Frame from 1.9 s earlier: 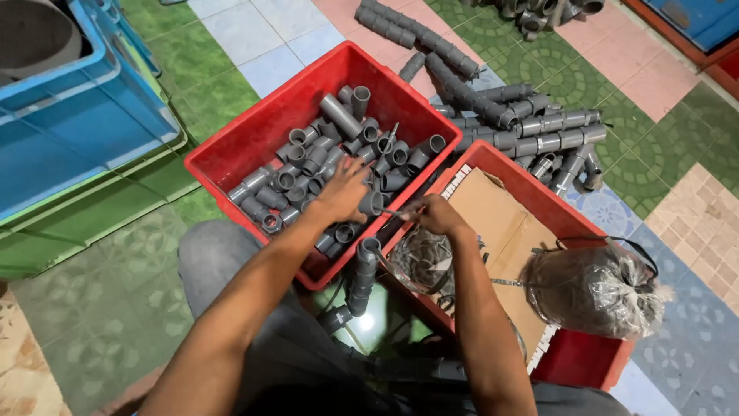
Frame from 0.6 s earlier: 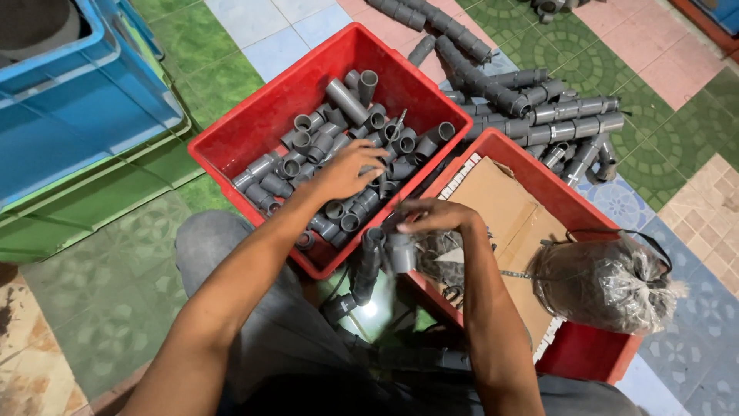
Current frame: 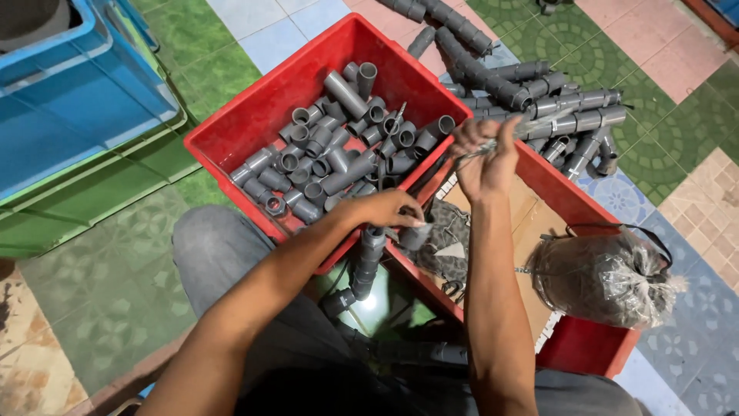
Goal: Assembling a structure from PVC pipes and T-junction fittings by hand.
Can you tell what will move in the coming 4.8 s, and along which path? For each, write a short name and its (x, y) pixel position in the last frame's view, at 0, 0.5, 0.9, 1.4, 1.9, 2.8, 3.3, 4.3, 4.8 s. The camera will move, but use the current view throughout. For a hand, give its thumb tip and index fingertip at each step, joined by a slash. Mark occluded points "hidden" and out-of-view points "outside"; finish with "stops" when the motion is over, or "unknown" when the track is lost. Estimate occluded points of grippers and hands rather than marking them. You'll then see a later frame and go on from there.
grey plastic strap: (468, 159) (429, 183) (412, 198) (406, 198) (408, 210) (421, 220) (415, 245) (415, 245) (427, 219)
long string of grey PVC fittings: (367, 266) (367, 266) (367, 275) (387, 313) (383, 320) stops
grey PVC socket fitting: (415, 236) (414, 251) (402, 259) (425, 289) (418, 286) (415, 296) stops
grey PVC socket fitting: hidden hidden hidden hidden hidden hidden hidden (366, 195) (400, 170)
left hand: (419, 226)/(422, 220) (431, 220)/(430, 221) (435, 185)/(431, 186) (415, 217)/(408, 220) (421, 227)/(416, 225) (417, 223)/(410, 223) (348, 186)/(339, 186) (352, 196)/(359, 195) (399, 188)/(389, 167)
right hand: (526, 119)/(488, 139) (457, 144)/(433, 168) (395, 231)/(404, 251) (395, 264)/(406, 278) (414, 254)/(408, 256) (423, 215)/(447, 199) (400, 172)/(401, 167) (363, 151)/(367, 151) (443, 207)/(455, 213)

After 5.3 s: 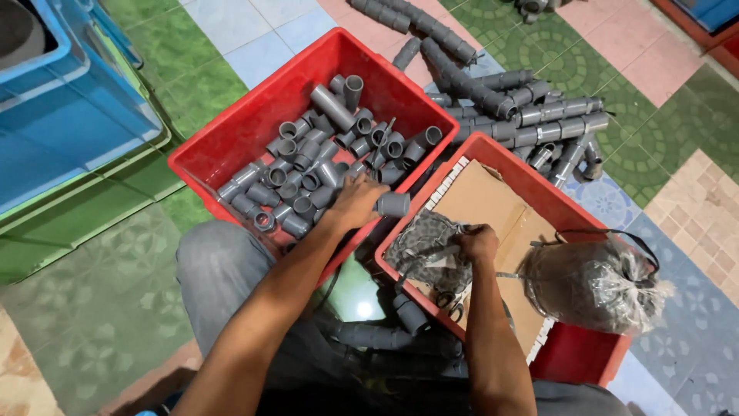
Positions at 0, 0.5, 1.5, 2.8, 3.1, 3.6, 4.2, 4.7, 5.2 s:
grey plastic strap: (445, 244) (450, 227) (421, 271) hidden hidden hidden (384, 306) (428, 220) (464, 235)
grey PVC socket fitting: (410, 313) (410, 313) (410, 313) (380, 299) (382, 300) (377, 295) (374, 318) (407, 320) (407, 320)
grey PVC socket fitting: (391, 205) (396, 222) (393, 224) (360, 291) (356, 292) (350, 300) (371, 294) (397, 241) (385, 222)
left hand: (377, 213)/(387, 191) (384, 233)/(394, 208) (381, 234)/(388, 212) (353, 306)/(350, 291) (350, 305)/(353, 294) (347, 290)/(347, 289) (362, 310)/(368, 291) (393, 262)/(402, 225) (380, 238)/(386, 208)
right hand: (450, 241)/(467, 234) (452, 233)/(454, 231) (404, 259)/(421, 248) (380, 315)/(384, 314) (384, 313)/(388, 314) (379, 310)/(382, 307) (381, 310)/(380, 297) (450, 247)/(448, 245) (462, 237)/(460, 228)

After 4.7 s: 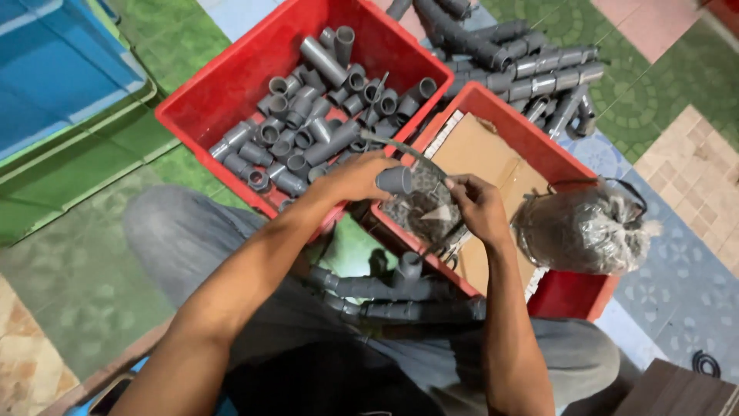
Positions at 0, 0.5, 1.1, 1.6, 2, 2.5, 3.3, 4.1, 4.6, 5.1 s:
grey plastic strap: (425, 163) (463, 175) (432, 164) (425, 169) (392, 156) (440, 124) (418, 168) (425, 128) (395, 78) (378, 74)
long string of grey PVC fittings: (379, 288) (379, 288) (379, 288) (379, 288) (379, 288) (379, 288) (379, 288) (380, 237) (367, 225) (385, 244)
grey PVC socket fitting: (408, 269) (408, 269) (408, 269) (408, 269) (408, 269) (425, 241) (450, 239) (418, 236) hidden hidden
grey PVC socket fitting: (394, 180) (381, 167) (370, 153) (394, 175) (396, 196) (419, 204) (444, 215) (423, 207) hidden hidden
left hand: (391, 200)/(399, 165) (377, 183)/(383, 153) (369, 170)/(368, 141) (383, 200)/(397, 156) (385, 151)/(380, 166) (400, 169)/(408, 162) (443, 183)/(435, 212) (439, 154)/(428, 182) (412, 110)/(402, 146) (394, 100)/(399, 132)
right hand: (447, 183)/(445, 182) (458, 175)/(456, 167) (441, 179)/(440, 171) (392, 189)/(405, 173) (408, 217)/(408, 205) (433, 136)/(421, 151) (492, 245)/(507, 237) (486, 84)/(442, 111) (404, 219)/(378, 180) (390, 218)/(393, 225)

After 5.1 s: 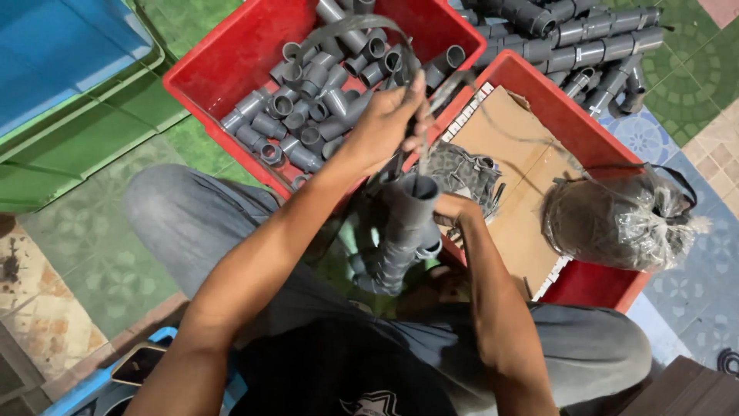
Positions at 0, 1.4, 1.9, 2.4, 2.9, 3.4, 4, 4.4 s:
grey plastic strap: (404, 52) (408, 125) (452, 128) (487, 145) (465, 121) (483, 112) stops
long string of grey PVC fittings: (402, 231) (383, 236) (387, 249) (387, 250) (385, 230) stops
grey PVC socket fitting: hidden (420, 230) (456, 237) (466, 233) stops
grey PVC socket fitting: hidden (407, 205) (459, 209) stops
left hand: (421, 82)/(425, 120) (407, 161)/(395, 138) (414, 160)/(407, 151) (422, 171)/(416, 155) (344, 133)/(329, 143) (295, 126)/(294, 138) (289, 152)/(287, 154) (291, 158)/(289, 153)
right hand: (409, 206)/(411, 213) (402, 173)/(398, 168) (481, 152)/(472, 164) (484, 149)/(480, 160) (466, 134)/(493, 121) (321, 127)/(318, 122) (297, 176)/(298, 160) (296, 179)/(301, 172)

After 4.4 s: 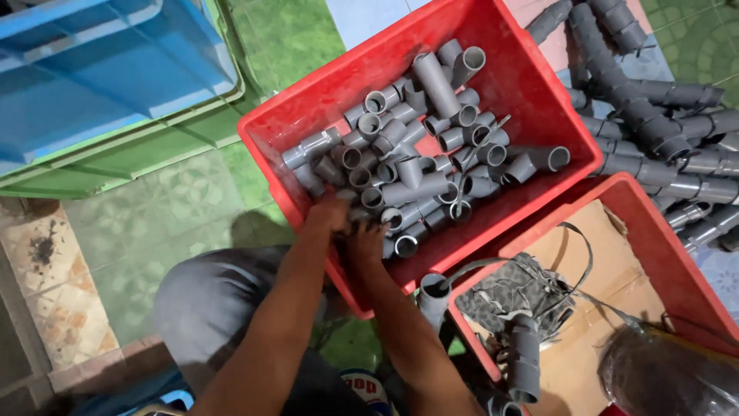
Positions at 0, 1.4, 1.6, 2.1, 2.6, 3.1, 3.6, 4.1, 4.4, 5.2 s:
grey plastic strap: (577, 231) (572, 233) (567, 229) (587, 220) (524, 254) (529, 234) (521, 247) (522, 264) (513, 267) (484, 248)
grey PVC socket fitting: hidden (493, 256) (487, 256) (497, 246) (467, 233) (475, 249) (468, 238) (464, 227) (472, 239) (528, 290)
left hand: (348, 221)/(345, 211) (495, 290)/(503, 244) (486, 288)/(496, 239) (494, 277)/(508, 234) (466, 263)/(477, 220) (465, 273)/(485, 240) (464, 267)/(473, 225) (459, 253)/(468, 214) (464, 264)/(478, 226) (489, 273)/(477, 262)
right hand: (346, 244)/(353, 234) (583, 256)/(605, 256) (567, 266)/(591, 268) (612, 246)/(609, 237) (547, 287)/(544, 271) (548, 264)/(535, 248) (534, 272)/(531, 260) (553, 312)/(546, 302) (536, 301)/(535, 290) (548, 302)/(540, 287)

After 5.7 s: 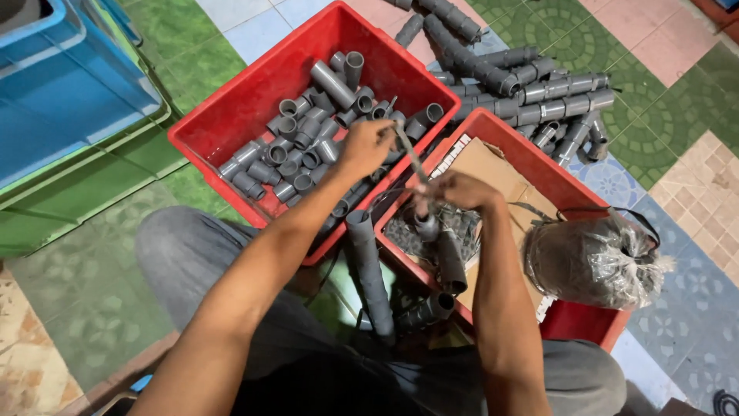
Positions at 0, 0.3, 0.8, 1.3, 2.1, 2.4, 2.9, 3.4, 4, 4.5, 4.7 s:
grey plastic strap: (412, 156) (418, 157) (418, 166) (432, 147) (432, 147) (432, 147) (432, 147) (434, 148) (429, 165) (411, 184) (412, 186)
grey PVC socket fitting: (426, 223) (412, 216) (427, 213) stops
grey PVC socket fitting: hidden hidden hidden hidden hidden (283, 153) (318, 180) (345, 186) (381, 178) (372, 174) (373, 176)
left hand: (397, 136)/(402, 133) (369, 152)/(365, 158) (291, 181)/(287, 180) (260, 173)/(260, 174) (275, 170)/(280, 150) (294, 162)/(277, 144) (325, 192)/(317, 172) (347, 200)/(344, 170) (384, 196)/(383, 166) (374, 192)/(372, 159) (374, 193)/(374, 161)
right hand: (413, 190)/(415, 207) (414, 169)/(416, 184) (410, 172)/(421, 165) (324, 151)/(325, 132) (309, 162)/(294, 137) (323, 158)/(310, 145) (357, 174)/(354, 175) (373, 167)/(374, 164) (434, 174)/(434, 171) (411, 192)/(413, 176) (403, 193)/(418, 176)

